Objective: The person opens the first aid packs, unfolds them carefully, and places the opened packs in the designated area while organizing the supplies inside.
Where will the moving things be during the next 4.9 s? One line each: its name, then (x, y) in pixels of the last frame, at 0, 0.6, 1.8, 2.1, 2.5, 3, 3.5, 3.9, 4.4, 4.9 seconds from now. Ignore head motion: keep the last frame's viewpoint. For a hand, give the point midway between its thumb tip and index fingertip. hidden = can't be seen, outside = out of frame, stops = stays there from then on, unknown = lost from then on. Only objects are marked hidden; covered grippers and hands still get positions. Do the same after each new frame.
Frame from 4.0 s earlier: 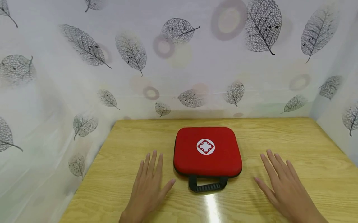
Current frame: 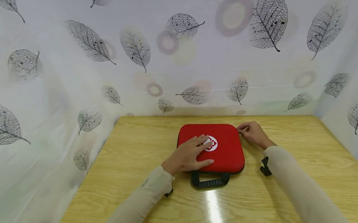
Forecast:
red first aid case: (210, 149) (211, 148) (211, 145) (211, 144) (210, 144) (211, 144) (211, 144) (206, 143) (202, 146) (201, 148)
right hand: (237, 132) (239, 134) (247, 152) (249, 162) (247, 168) (245, 171) (243, 171) (243, 161) (241, 151) (237, 140)

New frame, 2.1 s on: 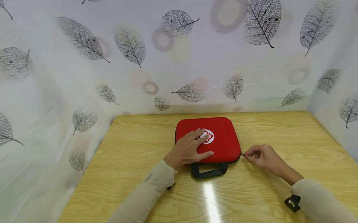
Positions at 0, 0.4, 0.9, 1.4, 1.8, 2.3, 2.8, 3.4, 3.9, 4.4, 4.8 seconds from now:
red first aid case: (207, 141) (207, 141) (207, 141) (207, 141) (203, 140) (198, 143) (197, 145) (200, 147) (202, 145) stops
left hand: (210, 145) (210, 144) (210, 145) (209, 145) (206, 144) (201, 149) (203, 152) (206, 157) (209, 154) stops
right hand: (245, 158) (243, 164) (241, 167) (239, 167) (239, 157) (237, 148) (233, 137) (227, 130) (225, 127) (226, 128) (229, 134)

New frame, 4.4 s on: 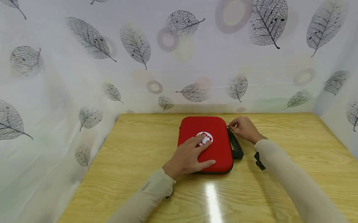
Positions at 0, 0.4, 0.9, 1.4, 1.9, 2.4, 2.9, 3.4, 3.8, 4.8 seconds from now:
red first aid case: (205, 144) (205, 144) (205, 144) (204, 144) (205, 144) (204, 144) (205, 144) (204, 144) (201, 142) (196, 146)
left hand: (212, 152) (212, 151) (212, 151) (212, 151) (212, 152) (212, 152) (212, 152) (212, 151) (209, 149) (202, 150)
right hand: (229, 128) (233, 134) (235, 141) (237, 147) (240, 156) (239, 165) (237, 175) (235, 175) (235, 166) (235, 140)

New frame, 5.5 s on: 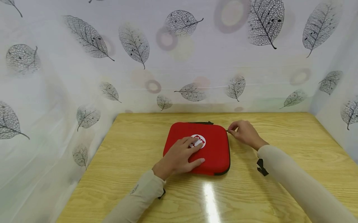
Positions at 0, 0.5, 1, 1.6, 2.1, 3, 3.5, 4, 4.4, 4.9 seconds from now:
right hand: (229, 132) (228, 131) (229, 133) (233, 143) (236, 154) (237, 165) (235, 169) (232, 171) (232, 166) (233, 154)

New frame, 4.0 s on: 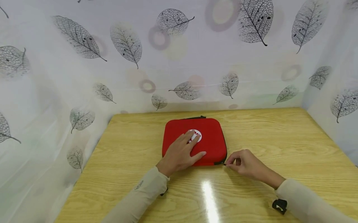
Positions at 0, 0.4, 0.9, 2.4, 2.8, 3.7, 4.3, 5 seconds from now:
right hand: (227, 167) (227, 163) (228, 151) (221, 127) (220, 127) (222, 130) (223, 135) (217, 145)

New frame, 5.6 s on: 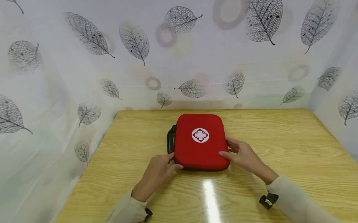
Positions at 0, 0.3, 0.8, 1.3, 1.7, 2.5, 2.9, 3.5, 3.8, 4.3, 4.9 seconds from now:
red first aid case: (201, 141) (202, 140) (203, 139) (206, 137) (207, 136) (210, 136) (211, 136) (213, 138) (217, 137) (222, 137) (222, 140)
left hand: (180, 164) (180, 158) (183, 153) (189, 149) (194, 146) (206, 142) (212, 141) (217, 142) (198, 136) (176, 145) (173, 147)
right hand: (222, 145) (223, 145) (226, 145) (229, 146) (231, 148) (229, 141) (219, 137) (225, 136) (237, 134) (256, 134) (275, 137)

